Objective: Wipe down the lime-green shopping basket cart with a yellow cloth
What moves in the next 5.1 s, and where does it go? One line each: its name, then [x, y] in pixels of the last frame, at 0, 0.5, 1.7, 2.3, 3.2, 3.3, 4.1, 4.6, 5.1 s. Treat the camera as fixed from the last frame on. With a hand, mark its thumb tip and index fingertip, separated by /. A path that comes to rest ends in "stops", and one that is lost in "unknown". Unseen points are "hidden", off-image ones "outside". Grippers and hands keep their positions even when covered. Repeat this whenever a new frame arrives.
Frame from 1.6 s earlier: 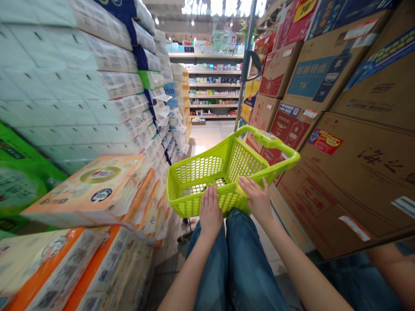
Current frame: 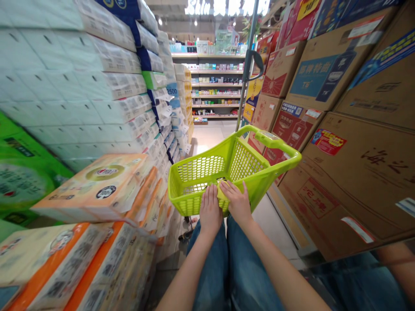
lime-green shopping basket cart: [226, 174] [225, 174] [226, 174] [222, 177] [212, 185] stops
yellow cloth with dark edge: [227, 194] [252, 184] [228, 194] [258, 177] [240, 191] [240, 192] [291, 180] [253, 195] [265, 189]
left hand: [216, 206]/[215, 187] [217, 206]/[216, 186] [216, 205]/[215, 186] [212, 205]/[212, 185] [189, 212]/[194, 192] [189, 213]/[196, 194] [234, 203]/[242, 187] [237, 207]/[242, 188] [235, 208]/[241, 188]
right hand: [231, 198]/[218, 185] [256, 190]/[245, 173] [231, 193]/[218, 183] [261, 184]/[249, 171] [243, 198]/[233, 181] [243, 200]/[233, 183] [294, 190]/[282, 170] [262, 204]/[245, 185] [269, 197]/[257, 177]

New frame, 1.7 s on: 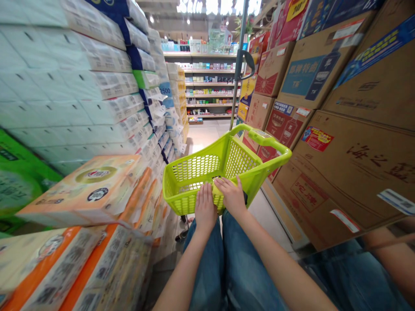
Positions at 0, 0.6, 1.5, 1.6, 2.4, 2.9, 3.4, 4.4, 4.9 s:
lime-green shopping basket cart: [220, 173] [216, 175] [206, 183] [206, 183] [209, 184] stops
yellow cloth with dark edge: [222, 192] [251, 174] [234, 188] [234, 190] [282, 176] [246, 192] [257, 185] [244, 196] [282, 180]
left hand: [211, 204]/[210, 185] [207, 203]/[207, 183] [185, 211]/[189, 191] [185, 213]/[191, 193] [229, 200]/[236, 185] [231, 204]/[235, 185] [229, 206]/[234, 186] stops
right hand: [225, 191]/[213, 182] [254, 181]/[243, 169] [237, 195]/[227, 179] [237, 197]/[227, 181] [285, 185]/[273, 167] [254, 200]/[238, 182] [261, 194]/[250, 174] [252, 205]/[239, 188] [284, 188]/[287, 169]

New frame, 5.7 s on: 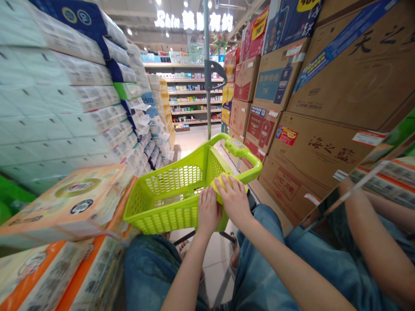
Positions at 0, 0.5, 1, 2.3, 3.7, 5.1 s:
yellow cloth with dark edge: [223, 187] [258, 168] [235, 181] [229, 187] [229, 187] [242, 182]
right hand: [222, 191]/[216, 179] [259, 174]/[248, 164] [235, 185]/[224, 178] [223, 191]/[215, 181] [224, 190]/[215, 180] [239, 188]/[227, 176]

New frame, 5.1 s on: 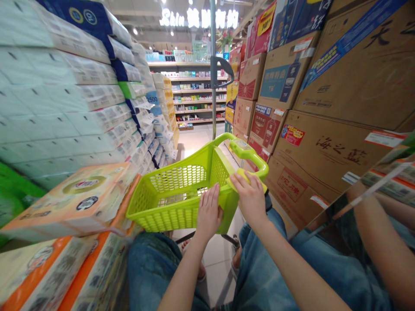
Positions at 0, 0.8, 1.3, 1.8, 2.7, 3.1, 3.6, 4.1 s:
yellow cloth with dark edge: [245, 182] [230, 186] [256, 175] [251, 180] [260, 172] [232, 189] [244, 182] [262, 172]
right hand: [242, 189]/[230, 177] [231, 196]/[218, 183] [261, 181]/[250, 167] [258, 187]/[242, 174] [266, 184]/[253, 166] [235, 197]/[220, 185] [237, 188]/[230, 176] [268, 179]/[255, 165]

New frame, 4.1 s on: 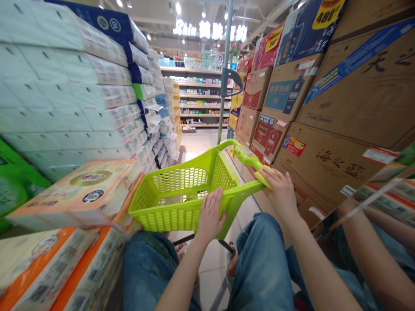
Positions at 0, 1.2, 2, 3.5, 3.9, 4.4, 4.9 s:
yellow cloth with dark edge: [265, 179] [235, 192] [252, 187] [265, 183] [232, 191] [256, 185] [264, 183]
right hand: [271, 186]/[258, 172] [241, 199]/[226, 187] [259, 196]/[243, 181] [270, 189]/[256, 176] [230, 201]/[221, 188] [252, 193]/[242, 180] [270, 192]/[254, 177]

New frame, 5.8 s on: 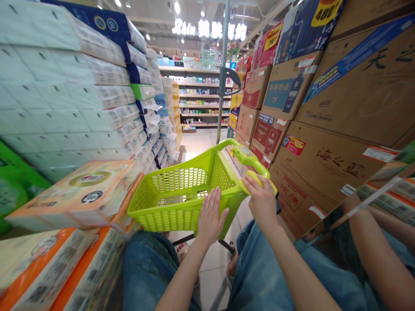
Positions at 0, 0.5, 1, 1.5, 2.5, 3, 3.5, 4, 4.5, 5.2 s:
lime-green shopping basket cart: [202, 187] [202, 187] [203, 187] [203, 186] [220, 171] [222, 166] [228, 175] [224, 173] [223, 180] [214, 187]
yellow cloth with dark edge: [256, 183] [265, 179] [233, 190] [263, 176] [221, 175] [203, 174] [197, 182] [191, 191] [202, 203] [220, 183]
left hand: [226, 209]/[220, 190] [226, 209]/[221, 190] [225, 209]/[221, 191] [223, 200]/[222, 191] [209, 161]/[208, 165] [204, 155]/[203, 163] [195, 161]/[192, 172] [187, 167]/[191, 177] [192, 183]/[195, 171] [182, 204]/[185, 186]
right hand: [253, 192]/[241, 179] [269, 187]/[256, 173] [236, 199]/[222, 187] [270, 181]/[253, 175] [227, 179]/[220, 168] unknown

